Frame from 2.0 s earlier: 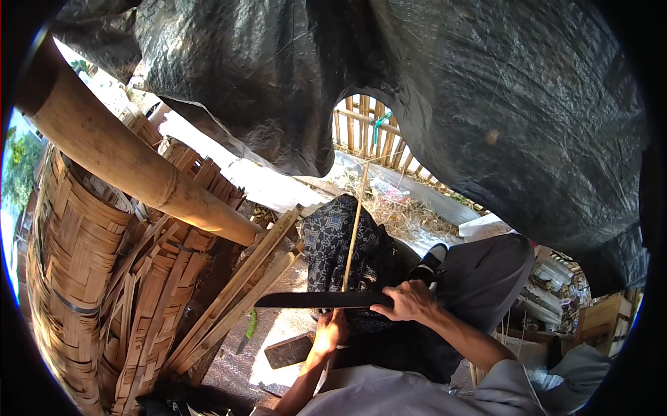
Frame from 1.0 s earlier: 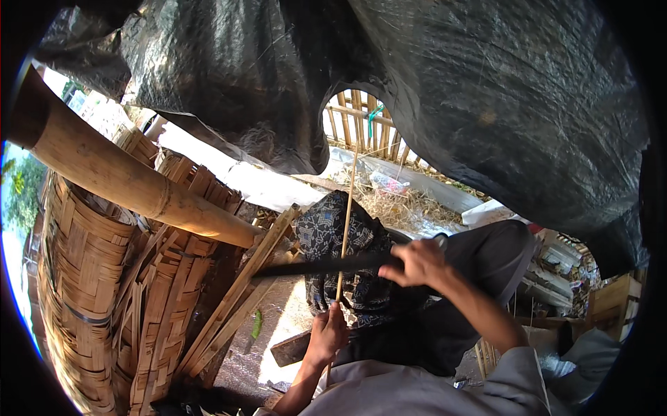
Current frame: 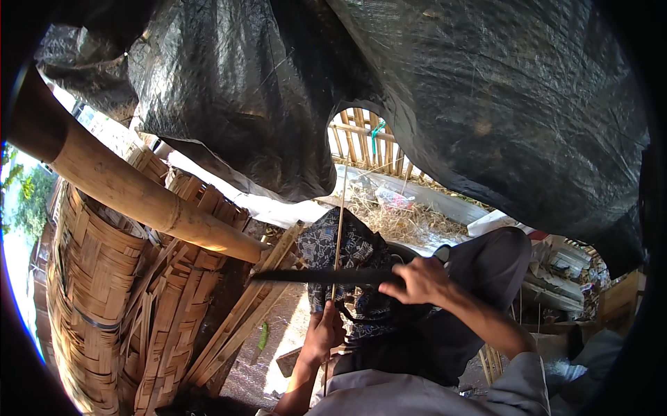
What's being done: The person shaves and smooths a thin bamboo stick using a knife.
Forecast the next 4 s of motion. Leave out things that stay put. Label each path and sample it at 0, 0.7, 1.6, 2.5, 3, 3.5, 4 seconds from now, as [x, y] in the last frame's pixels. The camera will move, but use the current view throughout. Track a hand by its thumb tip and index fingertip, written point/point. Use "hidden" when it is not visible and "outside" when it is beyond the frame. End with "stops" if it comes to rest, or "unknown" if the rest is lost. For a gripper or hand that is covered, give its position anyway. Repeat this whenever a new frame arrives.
long dark-bladed knife: [339, 276] [341, 250] [340, 263] [339, 281] [343, 288] [350, 261] [335, 258]
thin bamboo stick: [335, 283] [328, 277] [361, 255] [362, 247] [371, 253] [353, 244] [360, 261]
left hand: [330, 302]/[331, 326] [324, 300]/[327, 325] [347, 292]/[364, 293] [348, 278]/[363, 287] [359, 275]/[368, 295] [349, 261]/[353, 285] [353, 266]/[360, 287]
right hand: [383, 288]/[401, 275] [388, 248]/[406, 236] [393, 284]/[408, 266] [393, 294]/[419, 279] [396, 295]/[419, 275] [398, 259]/[422, 241] [386, 256]/[410, 243]

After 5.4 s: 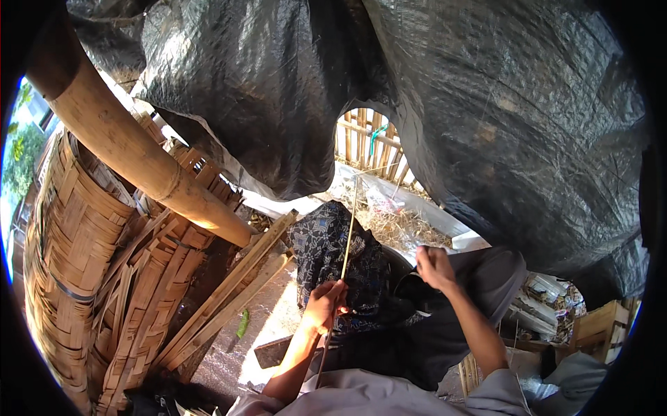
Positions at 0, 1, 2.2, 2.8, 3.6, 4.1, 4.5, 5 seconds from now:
long dark-bladed knife: [409, 235] [328, 280] [327, 257] [355, 228] [315, 292] [315, 295] [313, 271] [314, 271]
thin bamboo stick: [342, 279] [330, 300] [327, 295] [324, 292] [327, 299] [321, 302] stops
left hand: [341, 280]/[348, 286] [329, 307]/[333, 312] [327, 300]/[331, 308] [324, 296]/[329, 298] [329, 299]/[327, 304] [321, 307]/[320, 308] [327, 302]/[327, 307] [321, 307]/[321, 309]
right hand: [418, 246]/[421, 263] [360, 284]/[377, 274] [360, 281]/[378, 278] [375, 262]/[386, 270] [347, 305]/[368, 294] [349, 306]/[368, 296] [352, 292]/[370, 289] [352, 293]/[369, 289]

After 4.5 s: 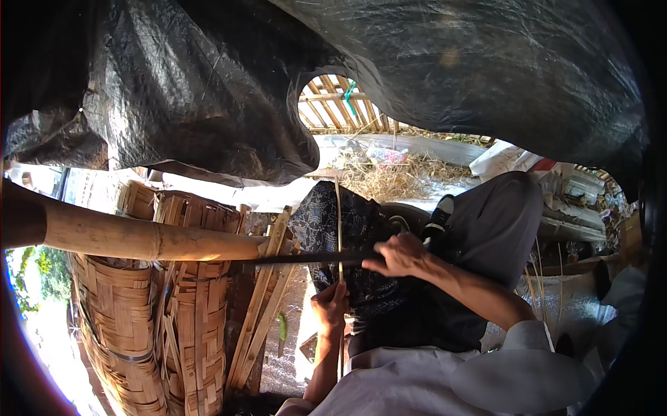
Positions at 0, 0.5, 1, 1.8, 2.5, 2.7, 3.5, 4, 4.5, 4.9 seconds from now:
long dark-bladed knife: [321, 257] [321, 258] [370, 174] [367, 177] [330, 241] [330, 239] [326, 226] [327, 236] [312, 264] [309, 261]
thin bamboo stick: [341, 281] [339, 283] [340, 281] [329, 276] [339, 295] [333, 297] [330, 299] [329, 297] [340, 300] [338, 295]
left hand: [344, 284]/[347, 288] [341, 290]/[344, 291] [338, 304]/[343, 304] [335, 286]/[342, 282] [336, 300]/[347, 315] [336, 298]/[332, 308] [328, 259]/[332, 266] [331, 264]/[334, 271] [343, 271]/[346, 269] [338, 272]/[339, 269]
right hand: [366, 265]/[387, 254] [365, 266]/[386, 254] [389, 197]/[407, 216] [392, 206]/[406, 234] [369, 254]/[389, 245] [367, 251]/[392, 248] [368, 244]/[385, 248] [366, 252]/[387, 249] [353, 270]/[379, 261] [346, 268]/[371, 258]

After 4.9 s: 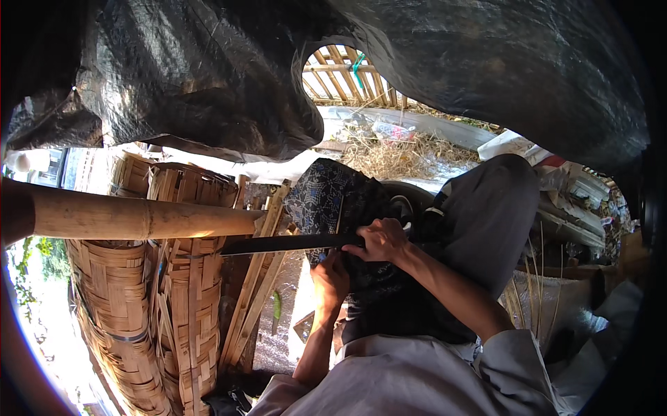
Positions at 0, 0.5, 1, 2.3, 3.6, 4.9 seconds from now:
long dark-bladed knife: [307, 241] [306, 246] [318, 251] [322, 239] [327, 234] [326, 245]
right hand: [345, 251]/[371, 241] [346, 258]/[369, 243] [356, 255]/[381, 243] [363, 251]/[384, 236] [366, 244]/[388, 233] [368, 248]/[385, 233]

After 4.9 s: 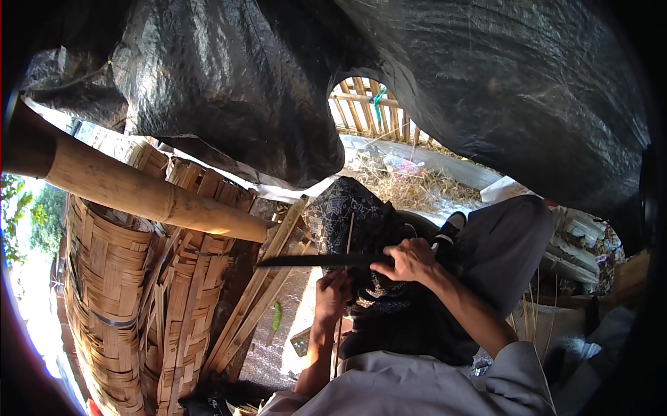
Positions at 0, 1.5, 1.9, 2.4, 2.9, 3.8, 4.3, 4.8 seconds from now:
long dark-bladed knife: [336, 260] [347, 222] [331, 263] [340, 218] [370, 184] [338, 250] [331, 264] [338, 231]
left hand: [344, 273]/[349, 272] [346, 267]/[350, 264] [346, 269]/[348, 265] [344, 263]/[345, 258] [350, 266]/[349, 262] [349, 269]/[345, 266] [350, 271]/[349, 270] [344, 272]/[340, 268]
right hand: [376, 267]/[392, 255] [380, 240]/[399, 238] [369, 263]/[389, 252] [377, 235]/[395, 243] [394, 213]/[403, 237] [374, 258]/[390, 246] [367, 274]/[384, 258] [376, 249]/[392, 244]

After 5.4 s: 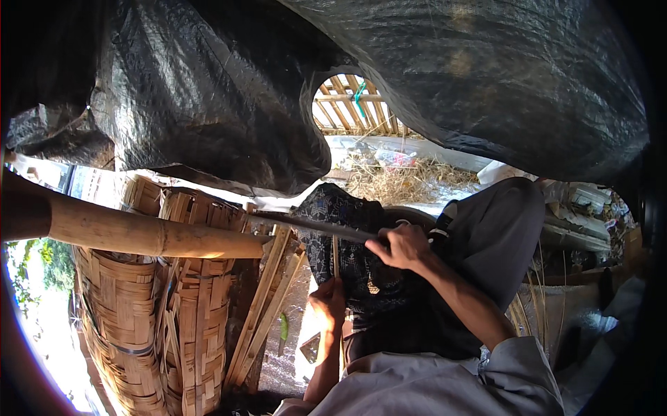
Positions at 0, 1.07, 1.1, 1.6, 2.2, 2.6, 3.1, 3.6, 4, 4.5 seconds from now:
long dark-bladed knife: [328, 228] [337, 219] [337, 218] [329, 266] [340, 217] [330, 227] [329, 238] [341, 219] [329, 268] [343, 201]
thin bamboo stick: [339, 302] [339, 304] [338, 304] [340, 300] [334, 297] [337, 298] [337, 303] [340, 303] [338, 301] [327, 292]
right hand: [369, 245]/[387, 240] [371, 234]/[395, 237] [372, 233]/[395, 236] [364, 264]/[383, 251] [373, 234]/[395, 238] [369, 246]/[388, 244] [364, 251]/[386, 243] [372, 234]/[394, 230] [365, 268]/[385, 252] [383, 226]/[398, 239]

